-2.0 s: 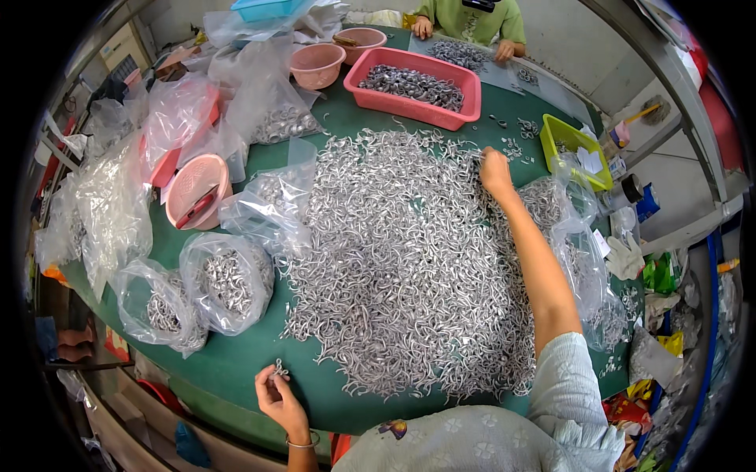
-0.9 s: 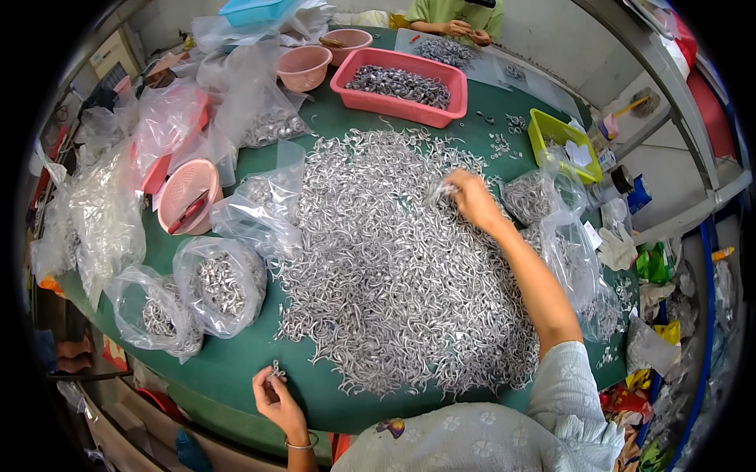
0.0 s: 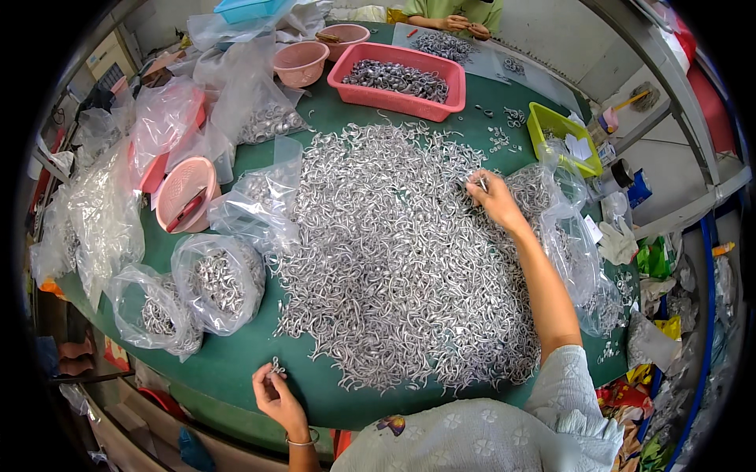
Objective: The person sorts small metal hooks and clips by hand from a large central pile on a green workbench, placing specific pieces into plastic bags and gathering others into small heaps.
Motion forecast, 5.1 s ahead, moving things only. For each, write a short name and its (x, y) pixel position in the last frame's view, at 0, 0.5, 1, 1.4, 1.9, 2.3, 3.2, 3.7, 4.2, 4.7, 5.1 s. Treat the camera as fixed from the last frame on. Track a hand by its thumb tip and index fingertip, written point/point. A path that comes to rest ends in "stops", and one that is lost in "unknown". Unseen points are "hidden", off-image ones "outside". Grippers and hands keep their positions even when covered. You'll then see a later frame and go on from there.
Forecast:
cross-shaped silver metal piece: (278, 368) (279, 366) (280, 366) (279, 367) (280, 366) (278, 369) (281, 368) (281, 367) (281, 368) (285, 366) (374, 398)
handful of silver metal pieces: (481, 183) (475, 186) (475, 187) (485, 185) (452, 150) (389, 120) (447, 170) (458, 185) (483, 213) (492, 329) (460, 379)
left hand: (273, 373)/(270, 364) (275, 374)/(271, 365) (274, 372)/(272, 364) (276, 373)/(272, 364) (276, 374)/(273, 365) (276, 374)/(274, 367) (279, 376)/(275, 367) (278, 375)/(274, 365) (278, 371)/(275, 363) (282, 364)/(275, 351) (373, 390)/(362, 364)
right hand: (466, 188)/(469, 183) (456, 192)/(464, 188) (460, 193)/(466, 185) (469, 183)/(469, 183) (435, 143)/(430, 138) (378, 130)/(381, 120) (436, 183)/(436, 172) (446, 197)/(446, 187) (461, 219)/(461, 220) (466, 331)/(463, 329) (437, 382)/(434, 381)

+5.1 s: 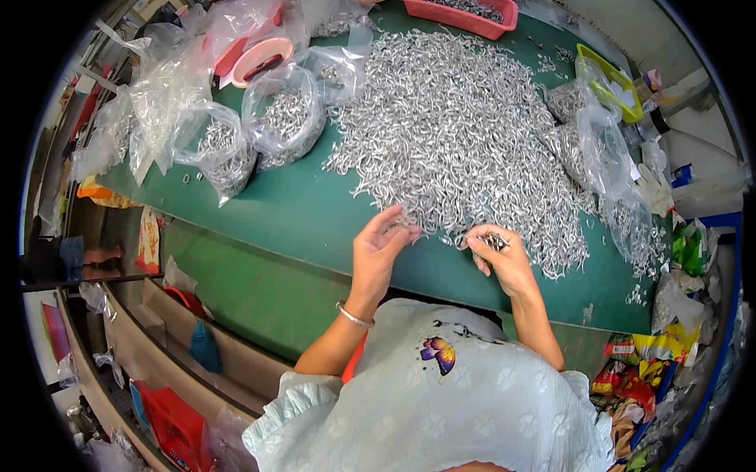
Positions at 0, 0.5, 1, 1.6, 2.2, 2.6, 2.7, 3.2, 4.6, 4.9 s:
cross-shaped silver metal piece: (408, 222) (423, 231) (394, 221) (290, 194) stops
handful of silver metal pieces: (494, 242) (494, 228) (473, 220) (488, 221) (472, 220) (369, 233) (358, 230) (406, 182) (450, 187) (446, 191)
left hand: (406, 230)/(400, 207) (420, 243)/(415, 217) (390, 233)/(384, 210) (292, 200)/(281, 188) (331, 163)/(329, 160) (320, 155)/(323, 153) (320, 158)/(322, 157) (346, 157)/(347, 155) (343, 157)/(338, 154) (369, 150)/(369, 150)
right hand: (470, 240)/(467, 241) (468, 224)/(465, 221) (466, 219)/(471, 209) (474, 217)/(479, 213) (450, 220)/(455, 215) (373, 230)/(367, 226) (366, 220)/(362, 217) (393, 181)/(396, 159) (447, 164)/(441, 157) (441, 166)/(435, 156)

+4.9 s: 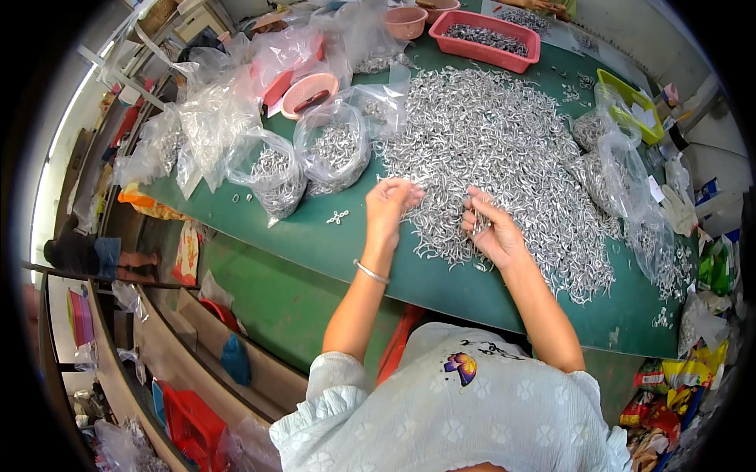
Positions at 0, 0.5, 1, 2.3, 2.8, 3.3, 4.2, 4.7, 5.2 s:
handful of silver metal pieces: (481, 221) (506, 225) (503, 257) (457, 240) (453, 224) (449, 208) (440, 214) (452, 214) (468, 216)
small silver metal clip: hidden hidden hidden hidden hidden (537, 189) (588, 236) (672, 288) hidden
left hand: (411, 182)/(412, 182) (460, 220)/(460, 210) (479, 235)/(496, 229) (450, 217)/(459, 213) (445, 204)/(455, 194) (440, 189)/(449, 181) (432, 190)/(442, 181) (447, 190)/(457, 184) (461, 195)/(472, 190)
right hand: (476, 198)/(470, 189) (513, 202)/(511, 199) (504, 234)/(501, 227) (514, 213)/(523, 186) (489, 159)/(494, 137) (535, 189)/(537, 180) (596, 238)/(595, 228) (676, 300)/(677, 298) (586, 189)/(587, 178)

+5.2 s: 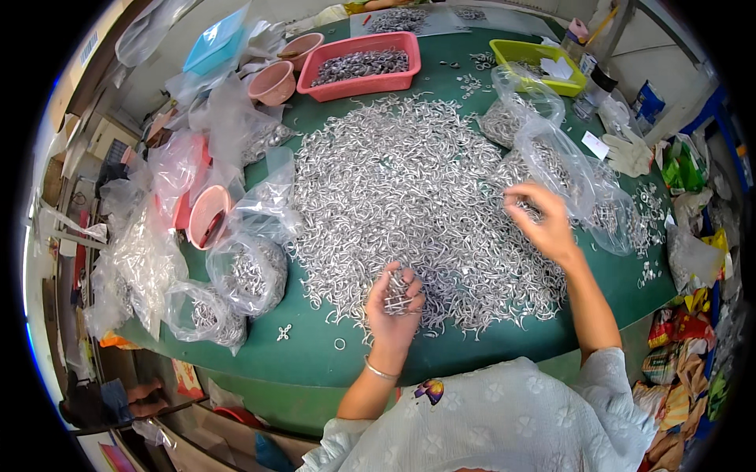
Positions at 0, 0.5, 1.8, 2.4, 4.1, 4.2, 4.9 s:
left hand: (382, 275)/(392, 264) (386, 276)/(399, 265) (388, 278)/(399, 269) (390, 280)/(403, 270) stops
right hand: (516, 208)/(512, 196) (432, 238)/(419, 211) (426, 237)/(419, 204) (490, 187)/(497, 173) (471, 253)/(457, 207) (471, 251)/(457, 205) (458, 195)/(464, 173)

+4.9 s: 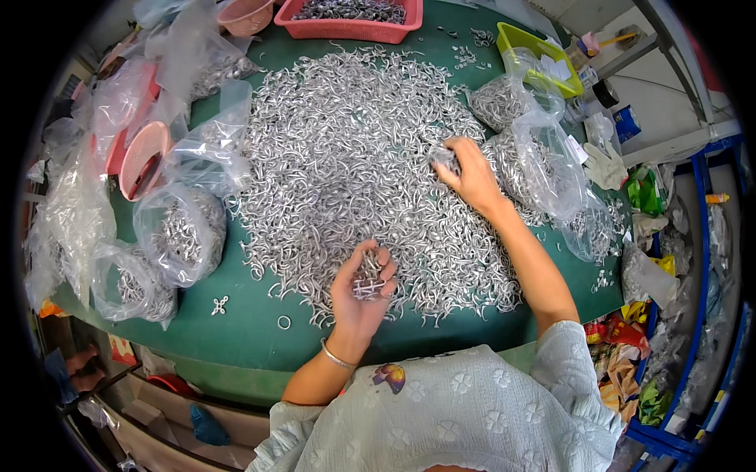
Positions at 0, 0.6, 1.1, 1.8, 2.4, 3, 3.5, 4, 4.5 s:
handful of silver metal pieces: (367, 278) (367, 278) (371, 276) (370, 273) (372, 273) (378, 276) stops
left hand: (355, 252)/(370, 242) (353, 253)/(368, 242) (358, 252)/(374, 244) (360, 251)/(377, 242) (362, 252)/(378, 241) (369, 254)/(388, 242) stops
right hand: (434, 167)/(446, 145) (483, 112)/(471, 118) (325, 192)/(303, 136) (302, 186)/(288, 147) (314, 184)/(302, 151) (389, 170)/(385, 156) (291, 175)/(284, 163) (399, 131)/(397, 126) (410, 157)/(399, 154)

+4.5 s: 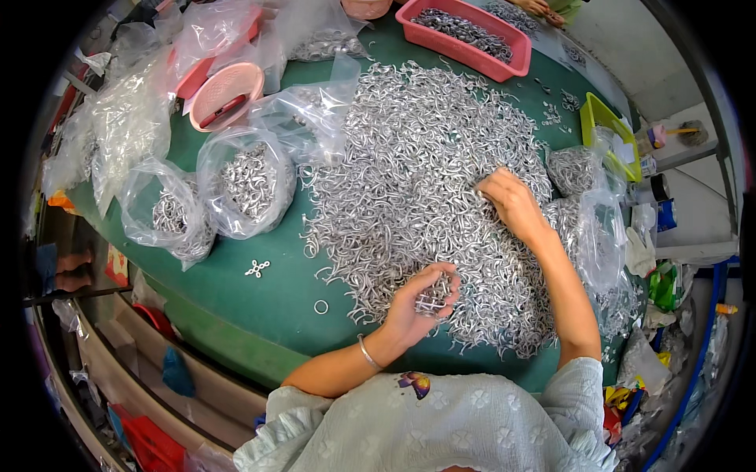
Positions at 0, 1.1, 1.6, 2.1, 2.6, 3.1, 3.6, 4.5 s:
handful of silver metal pieces: (432, 294) (434, 298) (431, 297) (433, 297) (415, 287) (452, 304) (477, 350) (607, 282)
left hand: (435, 273)/(451, 267) (434, 274)/(451, 270) (431, 274)/(449, 270) (435, 275)/(452, 270) (416, 259)/(432, 254) (448, 280)/(469, 265) (475, 338)/(490, 311) (443, 336)/(455, 323)
right hand: (489, 193)/(481, 187) (512, 222)/(501, 212) (462, 186)/(448, 180) (503, 231)/(493, 222) (598, 327)/(601, 322) (626, 319)/(629, 319) (502, 345)/(501, 317) (610, 277)/(624, 273)

